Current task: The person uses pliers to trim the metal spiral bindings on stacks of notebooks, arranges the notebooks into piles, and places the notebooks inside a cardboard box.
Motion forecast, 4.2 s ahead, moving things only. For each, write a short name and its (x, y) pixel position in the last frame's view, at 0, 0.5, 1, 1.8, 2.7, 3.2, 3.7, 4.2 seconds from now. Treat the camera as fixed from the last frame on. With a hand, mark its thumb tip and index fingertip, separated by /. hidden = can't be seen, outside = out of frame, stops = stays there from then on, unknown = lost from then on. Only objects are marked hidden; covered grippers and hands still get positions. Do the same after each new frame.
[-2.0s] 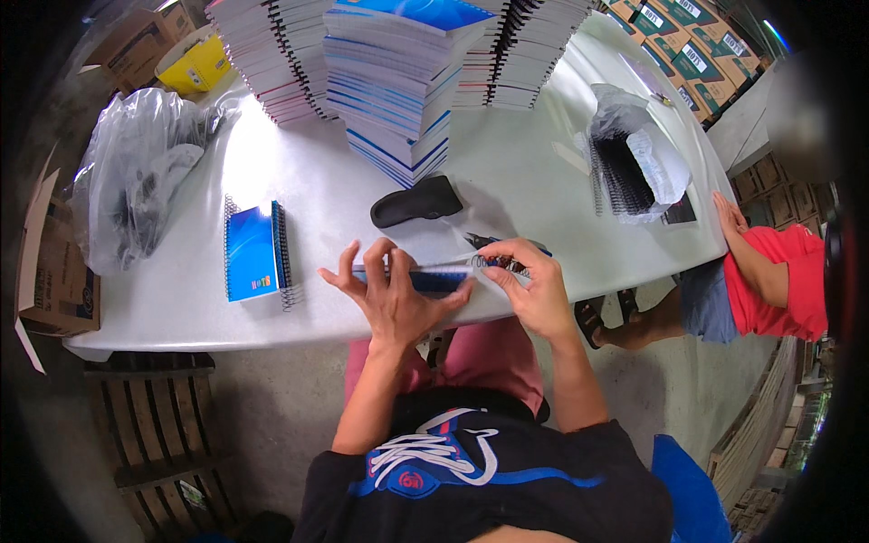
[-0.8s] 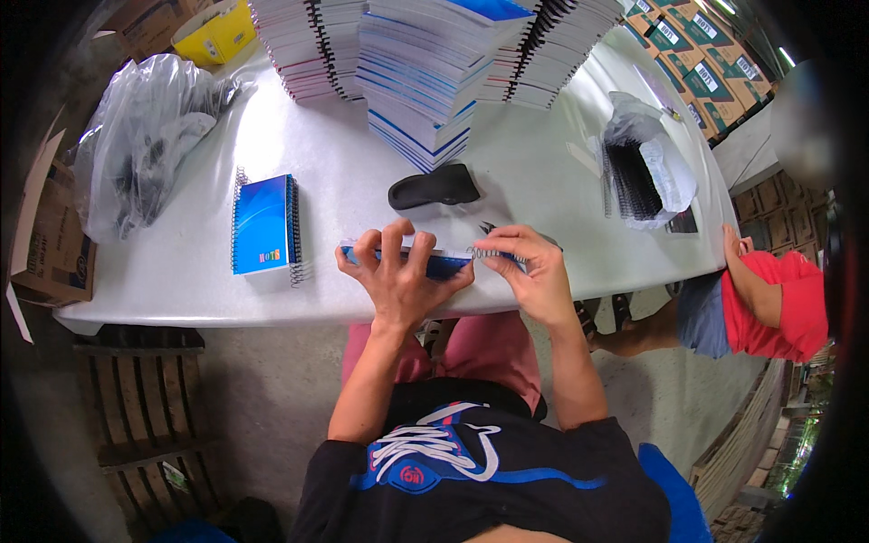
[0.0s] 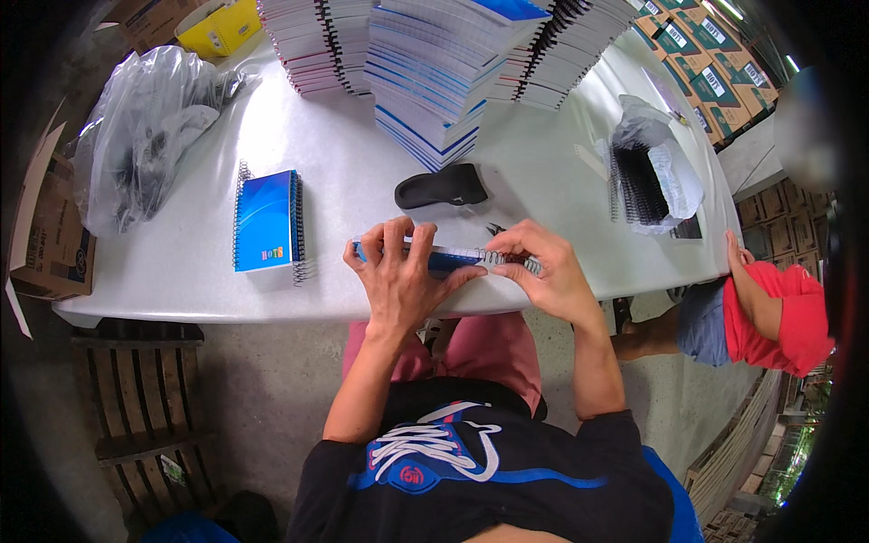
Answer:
blue notebook: (418, 257) (423, 262) (424, 258) (426, 276) (456, 281) (457, 268) (444, 211) (442, 218)
black spiral coil: (508, 261) (514, 273) (524, 291) (503, 298) (476, 277) (469, 250) (460, 214) (456, 217)
black rubber pad: (441, 187) (439, 188) (495, 271) (464, 271) (445, 267) (526, 186) stops
blue-handled cutting pliers: (500, 231) (500, 231) (500, 231) (500, 231) (500, 231) (500, 231) (530, 286) (480, 306)
left hand: (478, 274)/(431, 235) (466, 274)/(419, 246) (467, 274)/(418, 247) (462, 286)/(420, 247) (468, 284)/(393, 237) (428, 243)/(415, 227) (441, 255)/(427, 242) (435, 256)/(433, 237)
right hand: (499, 258)/(489, 238) (474, 189)/(456, 177) (509, 253)/(497, 242) (499, 272)/(478, 252) (453, 245)/(433, 229) (553, 213)/(565, 170) (515, 297)/(525, 246) (471, 325)/(468, 279)

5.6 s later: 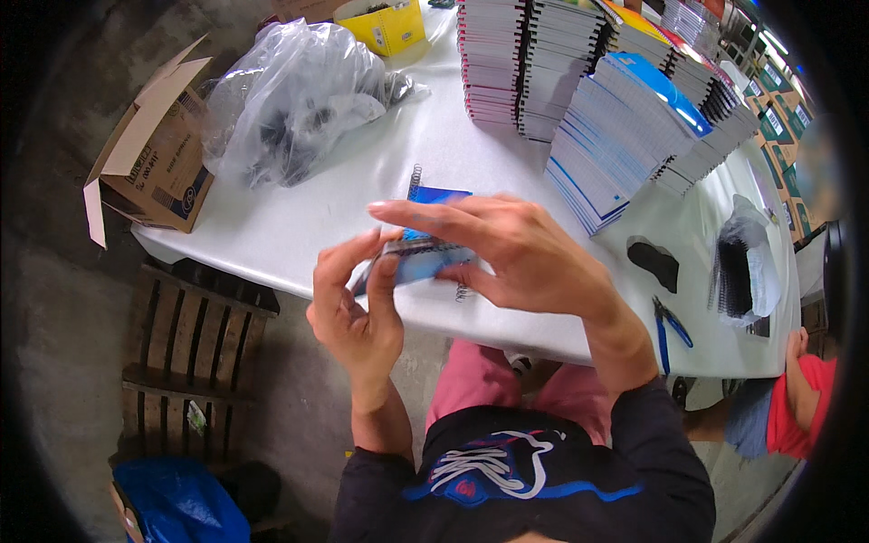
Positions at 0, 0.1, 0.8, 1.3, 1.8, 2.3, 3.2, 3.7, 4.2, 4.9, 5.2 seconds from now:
blue notebook: (414, 262) (411, 254) (438, 227) stops
black spiral coil: (424, 246) (435, 219) (407, 215) stops
blue notebook: (661, 91) (661, 91) (661, 91) (651, 90) (625, 74) (635, 73) (595, 297) (590, 288) (581, 294) (590, 299) (591, 301)
left hand: (387, 258)/(357, 230) (384, 241)/(345, 207) (424, 279)/(399, 241) (466, 259)/(457, 231) (569, 278)/(581, 253) (591, 283)/(605, 259) (622, 312)/(600, 286) (626, 309)/(611, 286) (616, 317)/(604, 289) stops
right hand: (450, 262)/(409, 179) (441, 251)/(399, 174) (475, 183)/(495, 135) (675, 103)/(685, 110) (656, 93)/(669, 86) (657, 82)/(676, 75) (711, 266)/(733, 250) (726, 266)/(727, 244) (644, 316)/(640, 303) (655, 315)/(654, 299) (655, 289)/(651, 268)

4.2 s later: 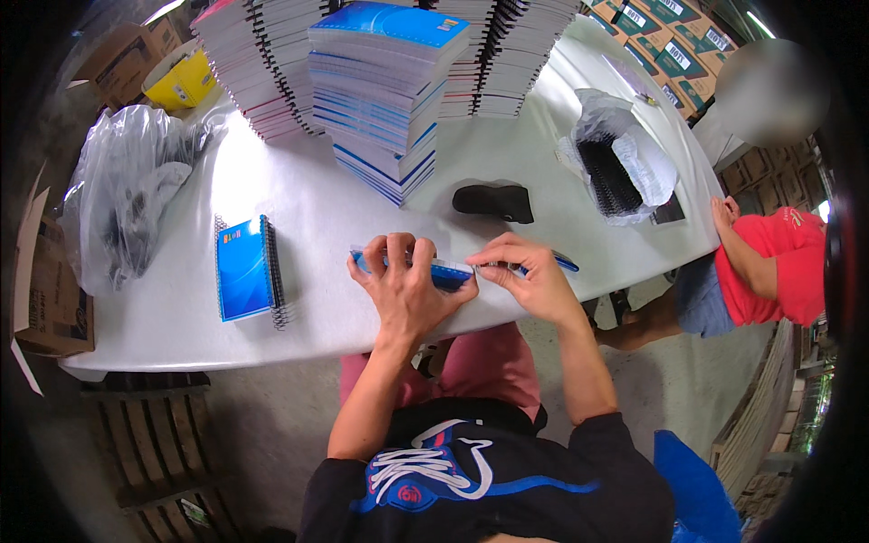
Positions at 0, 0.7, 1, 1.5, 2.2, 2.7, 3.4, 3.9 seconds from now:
black rubber pad: (493, 202) (493, 202) (493, 202) (495, 277) (507, 278) (460, 273) (421, 225) (473, 208)
blue-handled cutting pliers: (557, 262) (557, 262) (557, 262) (557, 262) (557, 262) (557, 262) (557, 262) (540, 270)
blue notebook: (415, 269) (426, 270) (429, 272) (431, 276) (426, 276) (417, 268) (441, 273) (435, 249)
black spiral coil: (494, 266) (499, 265) (508, 274) (516, 294) (486, 288) (490, 281) (448, 263) (435, 234)
left hand: (462, 278)/(429, 257) (470, 282)/(426, 251) (464, 282)/(422, 257) (464, 287)/(421, 265) (459, 287)/(410, 266) (457, 280)/(377, 231) (442, 267)/(380, 236) (411, 254)/(387, 236)
right hand: (484, 268)/(474, 256) (495, 263)/(489, 245) (496, 231)/(483, 211) (507, 268)/(489, 262) (492, 262)/(466, 248) (474, 260)/(448, 241) (459, 223)/(442, 201) (516, 284)/(528, 250)

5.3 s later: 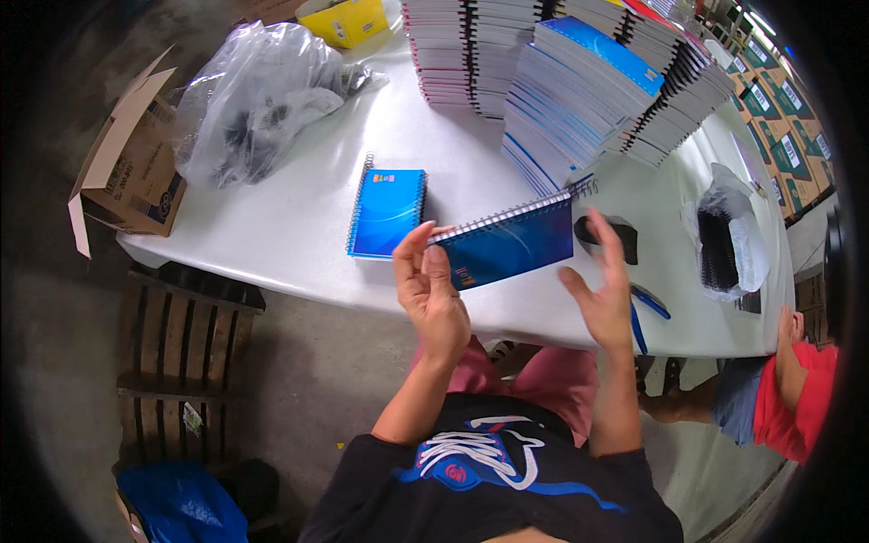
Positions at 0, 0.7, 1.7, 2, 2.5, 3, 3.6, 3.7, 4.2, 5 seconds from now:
blue notebook: (506, 246) (387, 210) stops
black spiral coil: (513, 213) (358, 202) stops
blue notebook: (604, 53) (604, 53) (625, 45) (630, 111) (522, 273) (522, 271) (514, 278) (515, 278) (519, 274) (531, 290)
black spiral coil: hidden hidden hidden hidden hidden hidden (596, 285) (597, 281) (589, 294) (599, 331)
black spiral coil: hidden hidden hidden hidden hidden hidden (697, 262) (697, 262) (697, 262) (671, 263)
left hand: (433, 250)/(425, 224) (359, 241)/(347, 223) (412, 229)/(369, 198) (550, 226)/(527, 164) (532, 289)/(524, 263) (561, 285)/(534, 269) (562, 290)/(541, 274) (564, 290)/(546, 273) (569, 293)/(540, 271) (558, 309)/(533, 272)
right hand: (563, 263)/(585, 217) (399, 184)/(403, 164) (630, 61)/(652, 56) (645, 140)/(676, 132) (689, 241)/(708, 231) (719, 231)/(720, 218) (592, 287)/(589, 276) (591, 285)/(589, 271) (583, 295)/(578, 276) (686, 273)/(692, 249)

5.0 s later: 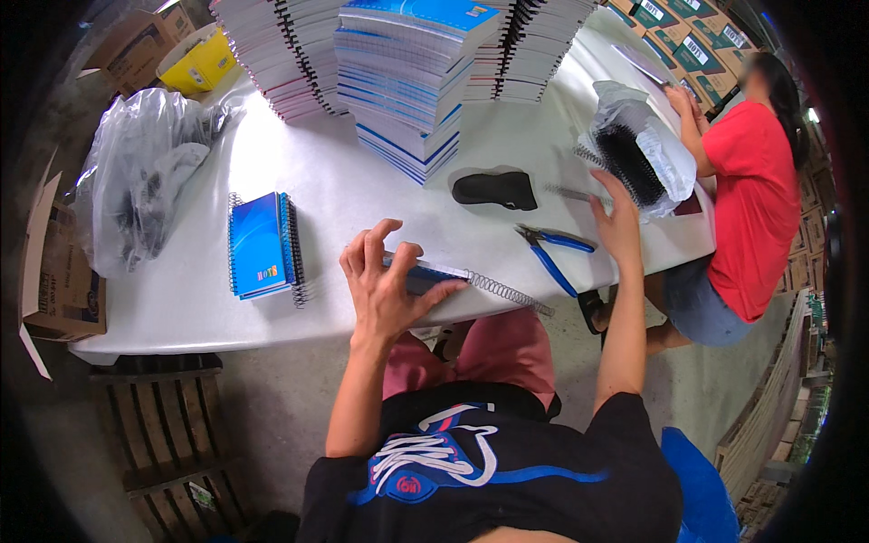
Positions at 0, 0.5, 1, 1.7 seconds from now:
black rubber pad: (494, 190) (496, 277) (469, 269) (469, 257)
black spiral coil: (509, 292) (515, 298) (506, 287) (481, 277)
black spiral coil: (573, 194) (564, 173) stops
left hand: (457, 284)/(414, 257) (459, 279)/(411, 262) (457, 281)/(411, 259) (445, 269)/(369, 227)
right hand: (598, 198)/(596, 172) (497, 262)/(479, 251) (491, 254)/(464, 248) (463, 252)/(437, 246)

